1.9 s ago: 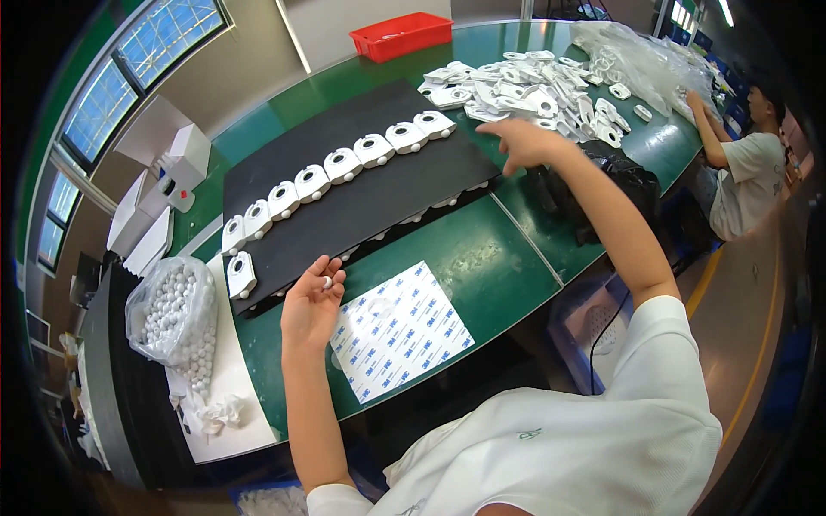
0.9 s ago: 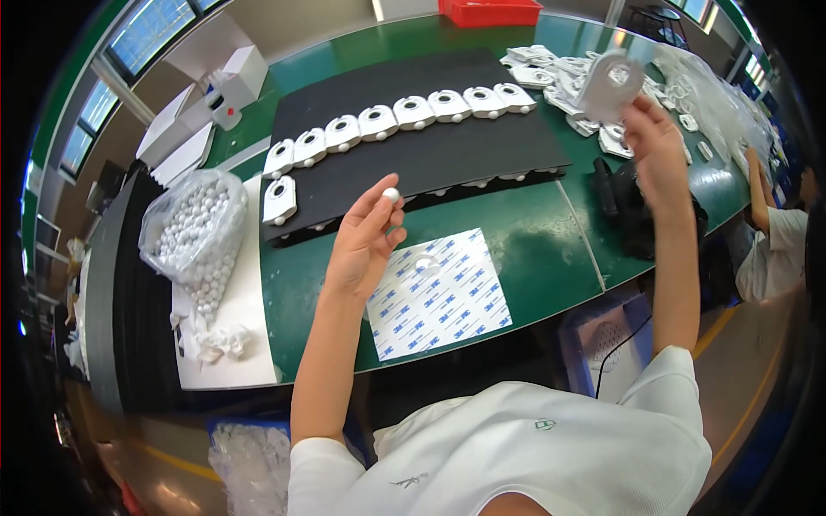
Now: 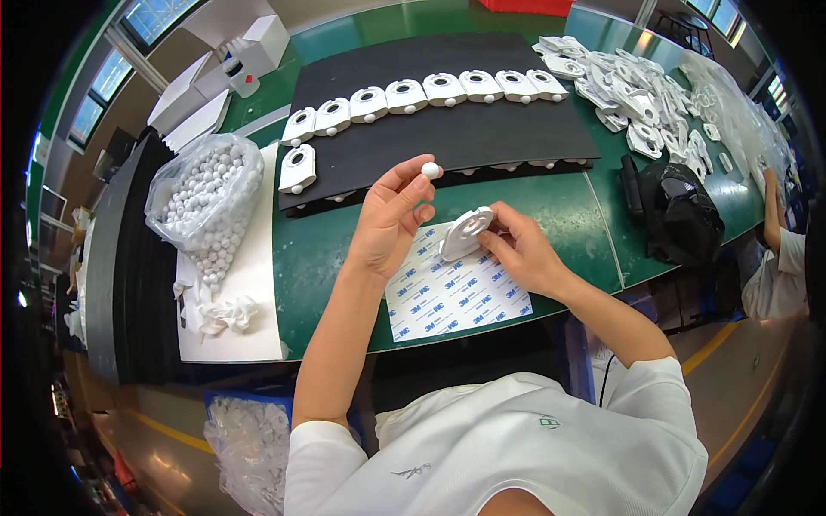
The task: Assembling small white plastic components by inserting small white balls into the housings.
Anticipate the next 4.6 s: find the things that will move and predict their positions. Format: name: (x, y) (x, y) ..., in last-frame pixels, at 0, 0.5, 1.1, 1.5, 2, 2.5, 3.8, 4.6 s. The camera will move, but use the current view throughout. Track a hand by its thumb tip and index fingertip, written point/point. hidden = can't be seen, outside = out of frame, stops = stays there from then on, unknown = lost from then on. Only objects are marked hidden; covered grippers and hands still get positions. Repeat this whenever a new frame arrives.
white plastic housing: (466, 233) (463, 243) (519, 188) (515, 191) (390, 123) (338, 154) stops
white plastic housing: hidden hidden hidden hidden hidden hidden (700, 153) (529, 196)
small white ball: (430, 170) (436, 174) (472, 206) (477, 208) (387, 169) (340, 177) stops
left hand: (425, 177)/(431, 160) (431, 182)/(437, 161) (471, 220)/(470, 198) (477, 222)/(469, 211) (423, 181)/(400, 210) (457, 213)/(434, 226) (226, 173)/(215, 167) (254, 123)/(270, 107)
right hand: (480, 237)/(478, 231) (485, 241)/(477, 231) (517, 196)/(507, 188) (514, 199)/(504, 188) (421, 133)/(414, 117) (347, 151)/(354, 136) (701, 144)/(702, 150) (549, 203)/(544, 188)

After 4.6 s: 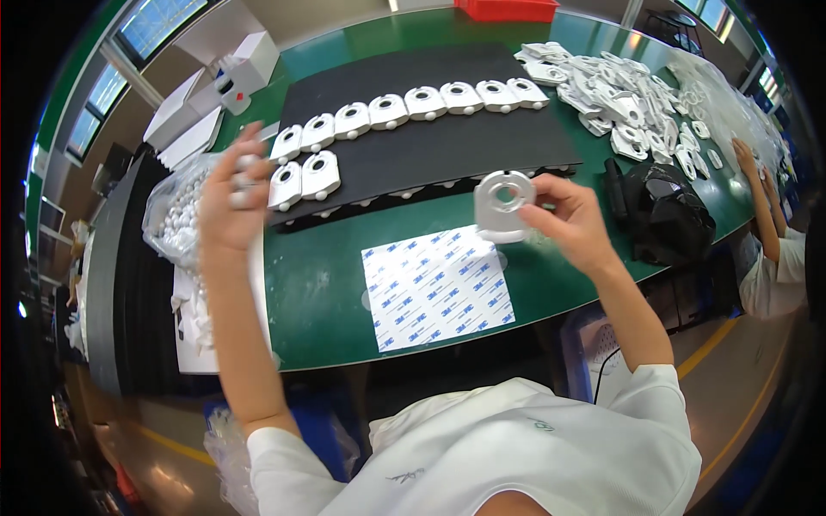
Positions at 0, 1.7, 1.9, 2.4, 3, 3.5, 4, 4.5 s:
white plastic housing: (503, 206) (498, 198) (497, 201) (482, 206) (411, 162) (383, 176) (354, 163) (354, 163)
handful of small white balls: (243, 181) (407, 219) (411, 221) (413, 226) (343, 214) (293, 206) (324, 206) (353, 211)
left hand: (236, 147)/(251, 131) (440, 211)/(440, 204) (450, 221)/(445, 218) (460, 243)/(437, 237) (396, 213)/(389, 213) (253, 189)/(279, 173) (308, 172)/(322, 158) (328, 170)/(357, 173)
right hand: (524, 212)/(519, 198) (504, 203)/(494, 188) (501, 205)/(495, 195) (489, 214)/(478, 196) (431, 169)/(417, 154) (393, 163)/(390, 153) (397, 144)/(394, 129) (641, 132)/(634, 124)

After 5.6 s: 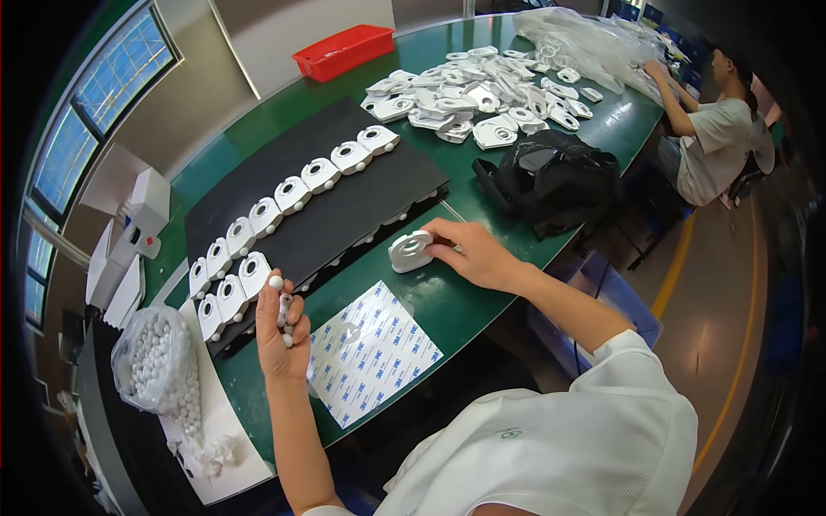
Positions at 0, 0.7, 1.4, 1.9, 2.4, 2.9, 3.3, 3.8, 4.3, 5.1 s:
white plastic housing: (412, 252) (335, 312) (345, 323) (357, 279) (362, 262) (351, 266) (282, 232) (281, 254) stops
white plastic housing: hidden hidden hidden hidden hidden hidden (478, 136) (478, 136) (491, 132) (413, 199)
handful of small white balls: (284, 316) (282, 308) (289, 315) (299, 327) (315, 306) (316, 307) (302, 311) (312, 318) (312, 316) (302, 315)
left hand: (266, 289)/(276, 274) (265, 284)/(276, 273) (275, 283)/(281, 264) (296, 285)/(301, 270) (340, 295)/(333, 279) (351, 304)/(337, 297) (323, 289)/(322, 290) (322, 303)/(318, 282) (304, 283)/(320, 285) (298, 284)/(305, 276)
right hand: (430, 251)/(423, 238) (365, 301)/(357, 293) (373, 310)/(365, 303) (375, 278)/(365, 263) (380, 258)/(367, 249) (373, 266)/(361, 252) (308, 219)/(303, 201) (300, 234)/(297, 220) (501, 138)/(488, 115) (432, 228)/(427, 169)

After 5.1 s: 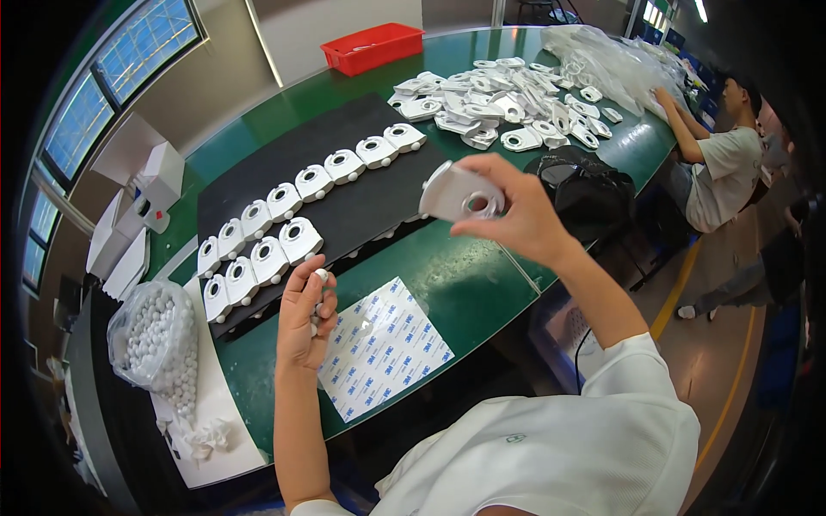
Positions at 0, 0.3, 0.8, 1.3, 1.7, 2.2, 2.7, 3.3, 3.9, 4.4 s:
white plastic housing: (461, 196) (432, 254) (385, 283) (362, 311) (366, 312) (372, 312) (402, 257) (393, 264) (325, 205) (334, 214)
left hand: (317, 272)/(324, 264) (317, 277)/(317, 264) (311, 267)/(319, 253) (309, 268)/(318, 251) (313, 268)/(320, 250) (318, 270)/(326, 252) (364, 286)/(359, 276) (391, 312)/(368, 290) (323, 272)/(319, 255) (308, 281)/(316, 260)
right hand: (460, 229)/(461, 171) (440, 268)/(446, 234) (413, 276)/(404, 261) (388, 303)/(381, 294) (389, 303)/(382, 296) (392, 303)/(382, 293) (412, 260)/(396, 245) (403, 268)/(386, 251) (345, 195)/(337, 176) (367, 183)/(362, 169)

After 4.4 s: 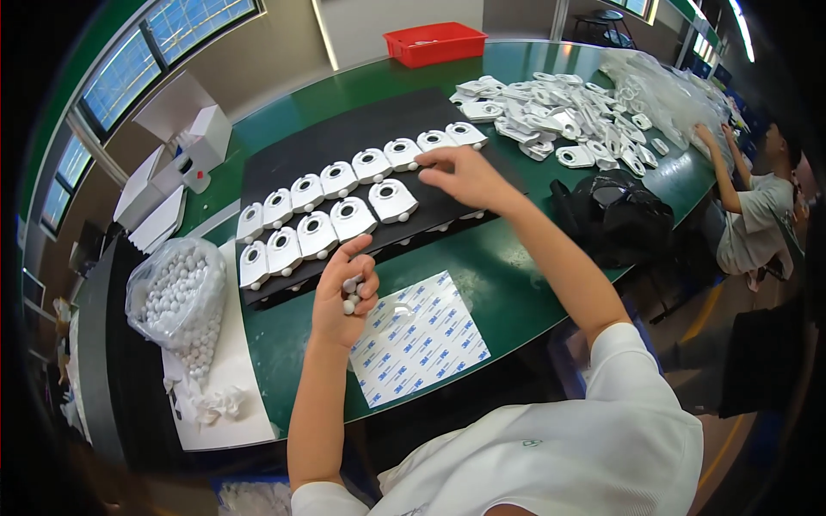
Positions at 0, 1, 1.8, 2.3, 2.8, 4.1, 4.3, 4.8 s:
white plastic housing: (576, 156) (533, 149) (422, 294) (421, 298) (419, 307) (458, 254) (447, 259) (432, 170)
handful of small white balls: (351, 295) (360, 291) (358, 286) (360, 292) (363, 300) (382, 292) (377, 292) (366, 293)
left hand: (359, 261)/(368, 241) (354, 244)/(369, 254) (354, 242)/(372, 234) (366, 248)/(373, 238) (372, 252)/(381, 237) (427, 287)/(416, 278) (435, 299)/(414, 298) (369, 252)/(376, 274)
right hand: (427, 175)/(423, 160) (552, 145)/(552, 143) (442, 291)/(433, 288) (438, 295)/(431, 289) (437, 301)/(428, 294) (464, 257)/(449, 249) (459, 265)/(443, 259) (451, 169)/(446, 151)

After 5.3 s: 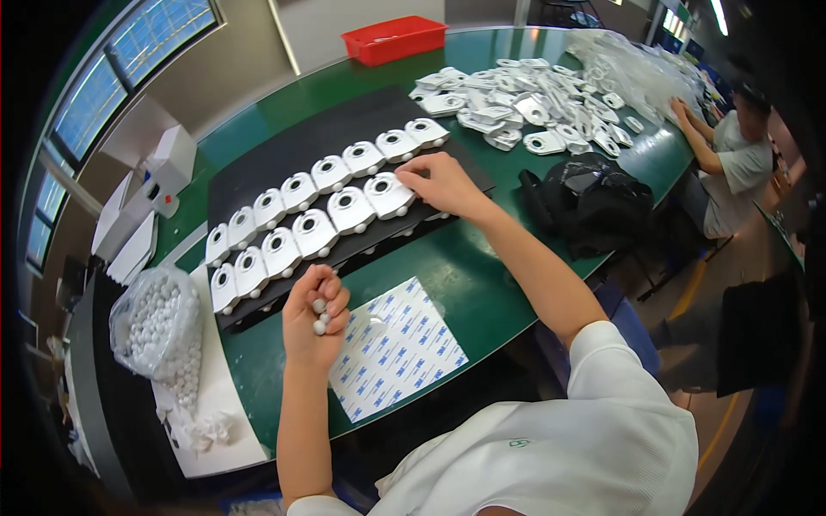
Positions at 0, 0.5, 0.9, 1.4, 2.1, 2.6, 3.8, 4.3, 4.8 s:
white plastic housing: hidden hidden hidden (514, 134) (478, 122) (481, 122) (329, 259) (333, 265) (331, 269)
left hand: (311, 267)/(326, 276) (301, 271)/(320, 269) (290, 271)/(313, 264) (297, 279)/(317, 263) (301, 281)/(318, 263) (302, 279)/(316, 263) (302, 272)/(314, 274) (308, 273)/(312, 264) (317, 280)/(310, 277)
right hand: (403, 177)/(402, 174) (413, 161)/(411, 157) (413, 161)/(412, 157) (432, 137)/(446, 113) (469, 128)/(477, 115) (480, 120)/(484, 116) (364, 287)/(357, 266) (355, 277)/(339, 241) (358, 272)/(356, 257)

